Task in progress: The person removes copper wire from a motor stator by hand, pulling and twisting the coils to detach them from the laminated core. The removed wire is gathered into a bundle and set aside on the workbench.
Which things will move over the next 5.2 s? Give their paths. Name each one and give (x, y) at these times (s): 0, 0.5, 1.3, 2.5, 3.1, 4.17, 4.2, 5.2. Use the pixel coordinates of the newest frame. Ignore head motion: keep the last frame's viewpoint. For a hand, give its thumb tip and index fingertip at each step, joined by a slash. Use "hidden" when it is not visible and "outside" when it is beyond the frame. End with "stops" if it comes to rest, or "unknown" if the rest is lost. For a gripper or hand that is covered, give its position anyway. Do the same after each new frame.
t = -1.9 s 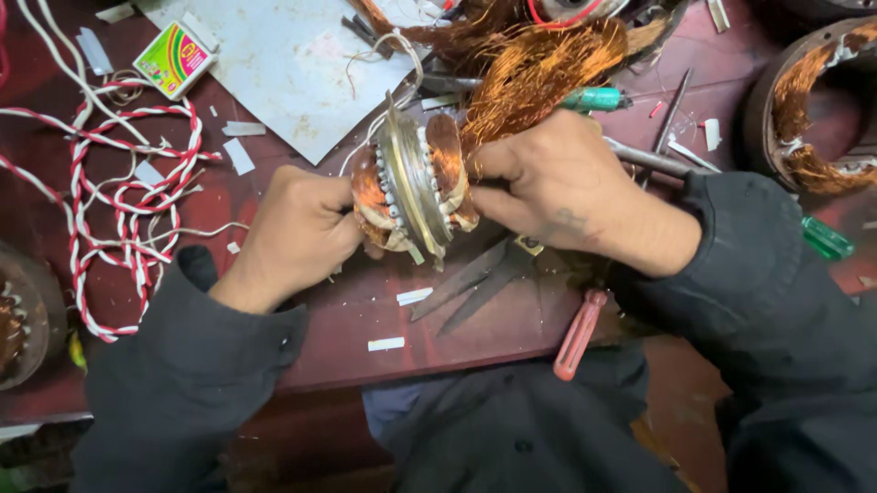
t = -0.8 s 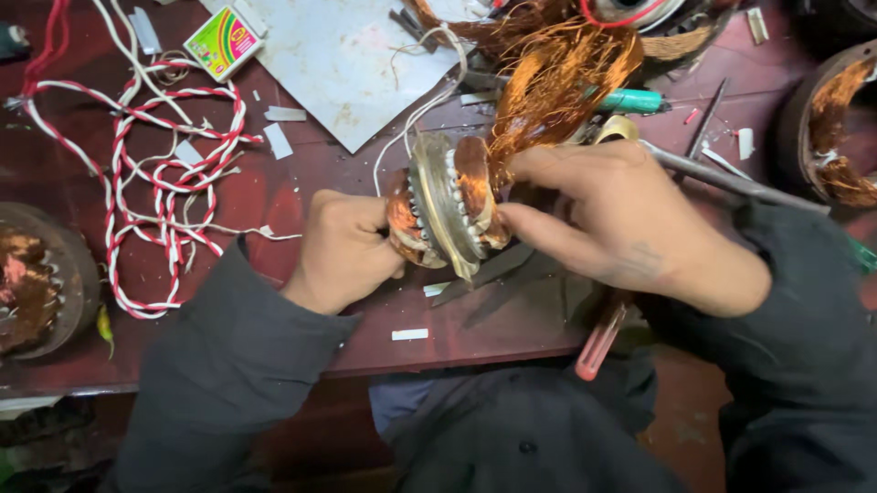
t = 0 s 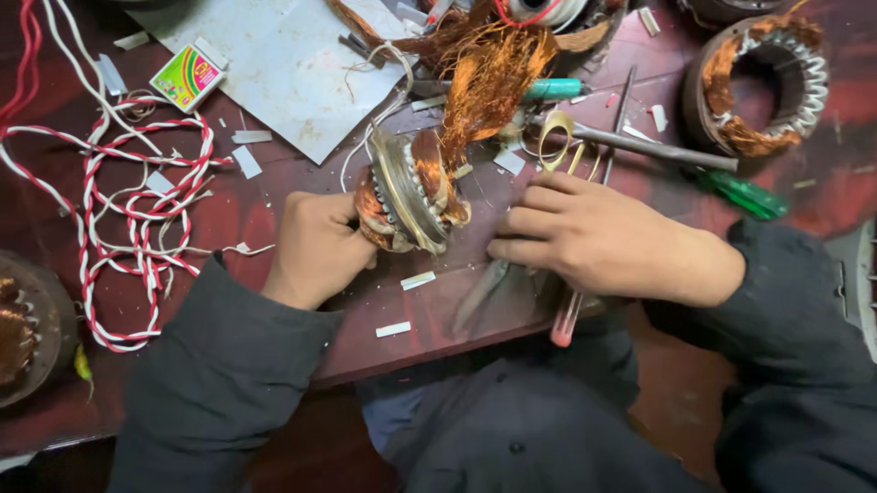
motor stator with brass-coloured mounting flange: (407, 194) (397, 190) (394, 187) (429, 223) (454, 243) (433, 219) (434, 218) (466, 193)
loose bundle of copper wire: (489, 79) (483, 83) (485, 81) (527, 123) (545, 137) (509, 92) (501, 84) (457, 76)
brass-handled scissors: (532, 219) (611, 255) (612, 95) (600, 76) stops
left hand: (384, 214)/(384, 227) (370, 213)/(376, 226) (365, 208)/(374, 214) (407, 239)/(420, 245) (431, 255)/(433, 264) (409, 253)/(387, 258) (410, 251)/(386, 257) (419, 273)/(380, 209)
right hand: (542, 269)/(493, 246) (624, 287)/(600, 261) (629, 148)/(606, 107) (483, 230)/(479, 206) (499, 249)/(488, 230) (492, 264)/(483, 191) (489, 266)/(480, 188) (505, 186)/(489, 137)

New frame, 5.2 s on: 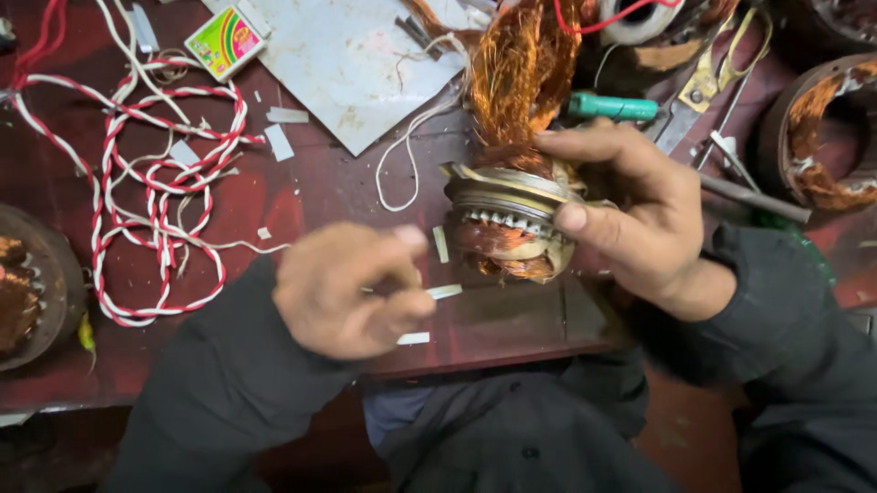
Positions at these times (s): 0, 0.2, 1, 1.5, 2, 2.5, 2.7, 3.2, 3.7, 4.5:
motor stator with brass-coloured mounting flange: (510, 212) (482, 219) (404, 185) (394, 194) (389, 198) (396, 201) (394, 196) (404, 186) (407, 179) (407, 173)
loose bundle of copper wire: (523, 68) (441, 88) (378, 75) (327, 87) (291, 101) (278, 113) (274, 122) (277, 110) (279, 106) (268, 104)
left hand: (443, 300)/(411, 227) (413, 265)/(342, 152) (369, 187)/(340, 149) (376, 185)/(322, 168) (382, 193)/(333, 151) (402, 203)/(351, 167) (395, 193)/(346, 159) (381, 171)/(336, 144) (380, 163)/(337, 142) (392, 157)/(350, 134)
right hand: (559, 216)/(548, 150) (504, 238)/(478, 155) (492, 150)/(495, 102) (462, 285)/(421, 266) (467, 259)/(436, 245) (440, 251)/(454, 250) (441, 246)/(444, 236) (427, 233)/(444, 227) (432, 232)/(436, 224) (427, 241)/(470, 239)

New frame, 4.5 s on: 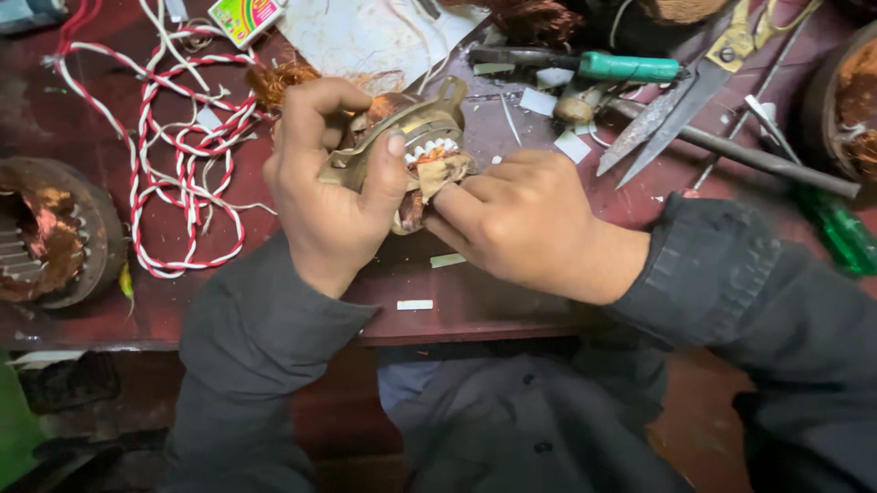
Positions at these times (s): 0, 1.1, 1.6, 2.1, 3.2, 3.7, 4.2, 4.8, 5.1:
motor stator with brass-coloured mounting flange: (411, 151) (430, 125) (471, 101) (466, 113) (405, 180) (448, 150) (438, 175) (431, 174) (428, 178)
loose bundle of copper wire: (281, 82) (279, 172) (340, 187) (360, 218) (304, 187) (329, 119) (325, 125) (318, 119) (311, 111)
left hand: (396, 134)/(357, 112) (458, 229)/(369, 111) (412, 223)/(464, 243) (341, 237)/(325, 211) (368, 210)/(378, 225) (409, 163)/(408, 174) (427, 187)/(429, 166) (422, 198)/(421, 215) (420, 193)/(418, 207)
right hand: (432, 219)/(472, 218) (488, 162)/(471, 129) (495, 177)/(506, 106) (498, 162)/(491, 100) (429, 278)/(457, 186) (447, 235)/(505, 178) (447, 254)/(490, 173) (446, 263)/(476, 179) (451, 261)/(480, 188)

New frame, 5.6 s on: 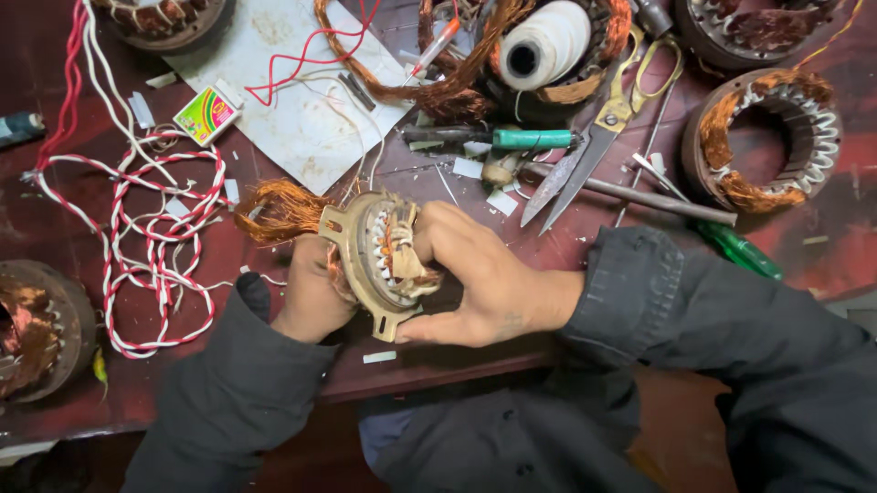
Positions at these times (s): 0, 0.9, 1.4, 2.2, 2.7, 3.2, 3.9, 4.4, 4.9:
motor stator with brass-coloured mounting flange: (378, 256) (429, 207) (414, 212) (420, 190) (410, 189) (404, 199) (399, 220) (401, 226) (397, 237)
loose bundle of copper wire: (284, 212) (318, 206) (304, 215) (307, 243) (305, 214) (292, 211) (293, 211) stops
left hand: (386, 262)/(388, 254) (358, 256)/(358, 243) (366, 255)/(359, 234) (353, 363)/(321, 393) (163, 290)/(151, 289) (367, 245)/(364, 227) (362, 238)/(388, 251) (369, 258)/(391, 240) (375, 255)/(387, 263)
right hand: (402, 337)/(425, 269) (448, 279)/(464, 203) (434, 278)/(447, 206) (453, 243)/(442, 161) (427, 247)/(434, 182) (414, 262)/(425, 191) (454, 278)/(420, 220) (453, 266)/(436, 216) (434, 290)/(421, 233)

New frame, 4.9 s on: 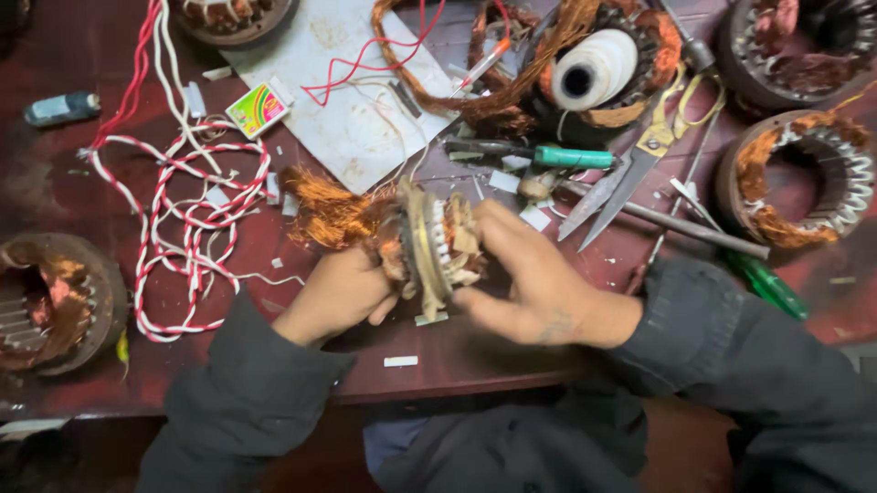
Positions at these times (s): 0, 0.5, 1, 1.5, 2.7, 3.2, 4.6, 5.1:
motor stator with brass-coloured mounting flange: (428, 246) (450, 215) (433, 216) (432, 223) (433, 221) (471, 214) (453, 285) (435, 293)
loose bundle of copper wire: (333, 212) (346, 202) (344, 178) (334, 197) (370, 236) (339, 256) (339, 275) (342, 262)
left hand: (401, 262)/(411, 272) (337, 229)/(341, 247) (365, 235)/(350, 209) (397, 254)/(376, 219) (384, 230)/(374, 192) (255, 222)/(244, 225) (423, 317)/(425, 296) (397, 314)/(391, 285)
right hand: (462, 299)/(456, 243) (459, 284)/(486, 207) (448, 288)/(478, 216) (449, 290)/(479, 221) (460, 280)/(474, 215) (523, 267)/(490, 177) (480, 341)/(502, 278) (477, 349)/(489, 298)

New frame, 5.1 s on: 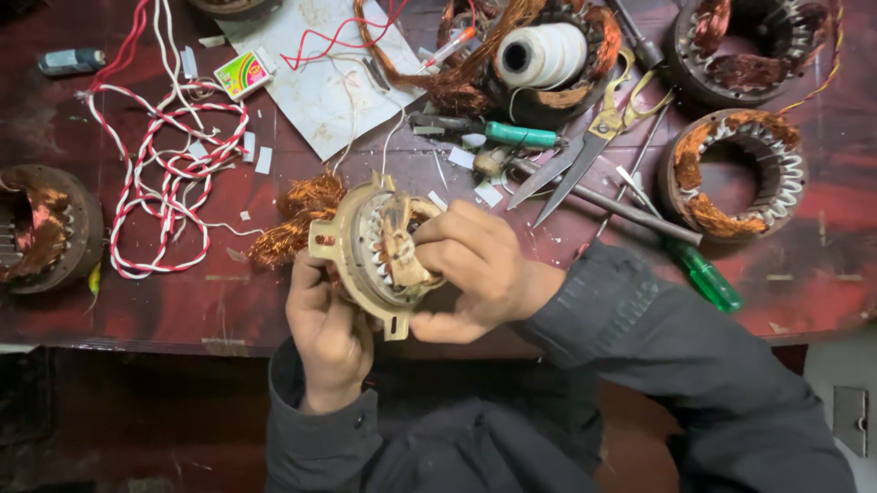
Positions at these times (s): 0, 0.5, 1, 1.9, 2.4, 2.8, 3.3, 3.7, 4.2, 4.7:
motor stator with brass-coloured mounting flange: (378, 255) (372, 269) (398, 219) (467, 187) (449, 199) (434, 210) (419, 211) (433, 189) (429, 177) (423, 197)
loose bundle of copper wire: (296, 223) (293, 242) (295, 253) (393, 309) (355, 331) (344, 327) (360, 307) (331, 288) (323, 267) (307, 292)
left hand: (347, 277)/(343, 249) (363, 304)/(375, 269) (274, 341)/(255, 310) (351, 330)/(350, 303) (190, 302)/(185, 287) (368, 258)/(340, 213) (344, 296)/(328, 285) (153, 310)/(100, 298) (302, 269)/(285, 245) (247, 317)/(206, 266)
right hand: (409, 307)/(419, 255) (413, 327)/(415, 274) (430, 282)/(427, 199) (521, 212)/(471, 148) (514, 209)/(462, 152) (496, 225)/(448, 166) (455, 247)/(453, 195) (477, 219)/(458, 166) (470, 206)/(454, 160) (465, 229)/(458, 187)

